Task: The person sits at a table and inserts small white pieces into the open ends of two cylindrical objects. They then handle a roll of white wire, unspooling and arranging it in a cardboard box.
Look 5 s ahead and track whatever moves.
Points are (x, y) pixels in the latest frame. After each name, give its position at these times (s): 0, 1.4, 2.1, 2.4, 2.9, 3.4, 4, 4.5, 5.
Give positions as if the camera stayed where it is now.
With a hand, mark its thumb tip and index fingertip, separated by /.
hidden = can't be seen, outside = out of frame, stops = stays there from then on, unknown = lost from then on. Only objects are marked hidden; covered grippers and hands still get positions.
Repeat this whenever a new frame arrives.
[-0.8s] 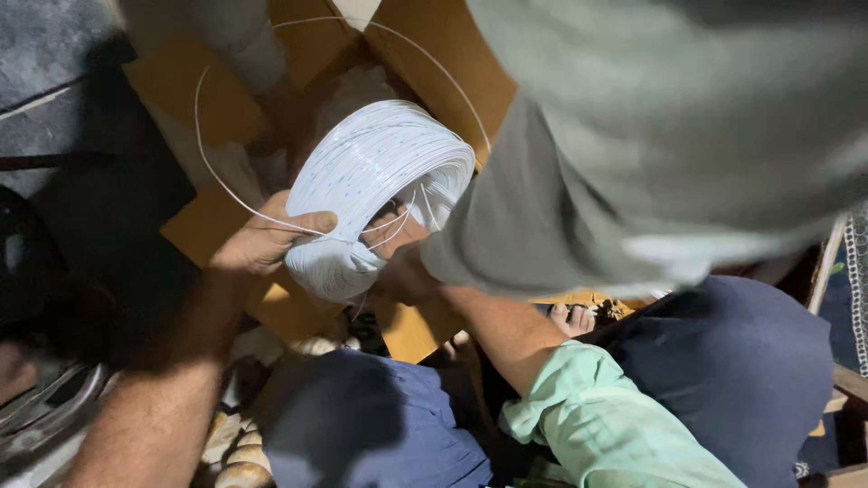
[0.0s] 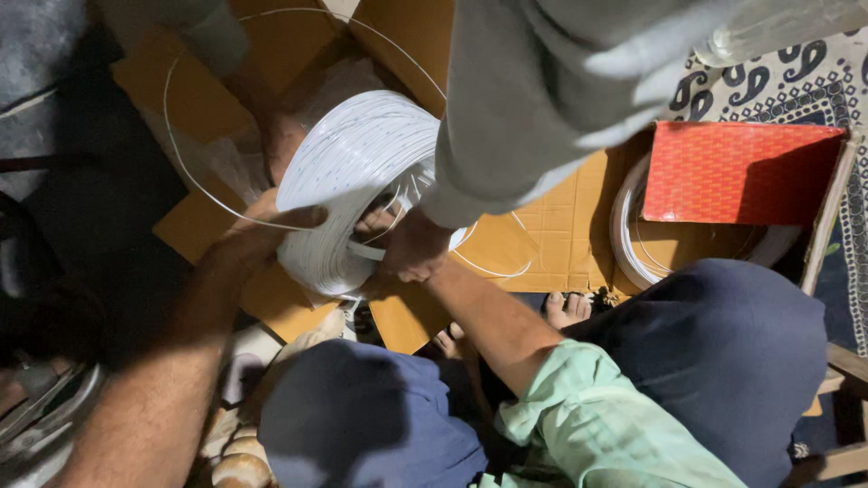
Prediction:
large coil of white wire: (359, 187) (357, 180) (347, 179) (346, 178) (359, 176) (353, 197) (341, 208) (345, 212) (336, 205)
left hand: (328, 209)/(333, 190) (334, 182)/(339, 146) (332, 193)/(343, 171) (332, 194)/(350, 182) (334, 202)/(345, 179) (329, 205)/(343, 199) (316, 174)/(336, 164) (331, 195)/(341, 185) (329, 193)/(341, 164)
right hand: (379, 251)/(371, 219) (381, 216)/(385, 196) (381, 289)/(370, 269) (397, 279)/(395, 267) (380, 295)/(378, 251) (378, 217)/(373, 208) (288, 177)/(263, 152) (332, 129)/(327, 104) (312, 152)/(320, 139)

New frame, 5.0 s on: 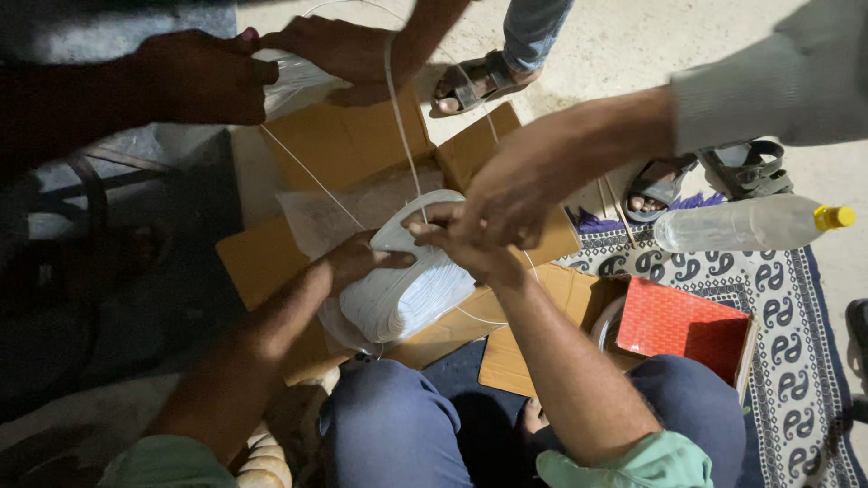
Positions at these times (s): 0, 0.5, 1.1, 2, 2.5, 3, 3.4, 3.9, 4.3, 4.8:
large coil of white wire: (411, 274) (419, 267) (426, 266) (421, 266) (423, 261) (442, 277) (436, 263) (385, 210) (403, 238) (400, 235)
left hand: (410, 263)/(413, 245) (408, 265)/(414, 248) (410, 267)/(410, 253) (410, 271)/(415, 253) (410, 266)/(415, 256) (451, 312)/(419, 275) (440, 314)/(404, 248) (435, 262)/(391, 223) (443, 302)/(425, 269) (436, 302)/(425, 270)
right hand: (419, 231)/(421, 225) (487, 227)/(481, 234) (476, 309)/(477, 294) (484, 290)/(480, 263) (441, 237)/(415, 234) (476, 283)/(442, 263) (450, 271)/(421, 244) (447, 228)/(423, 211) (478, 272)/(441, 259) (472, 257)/(439, 255)

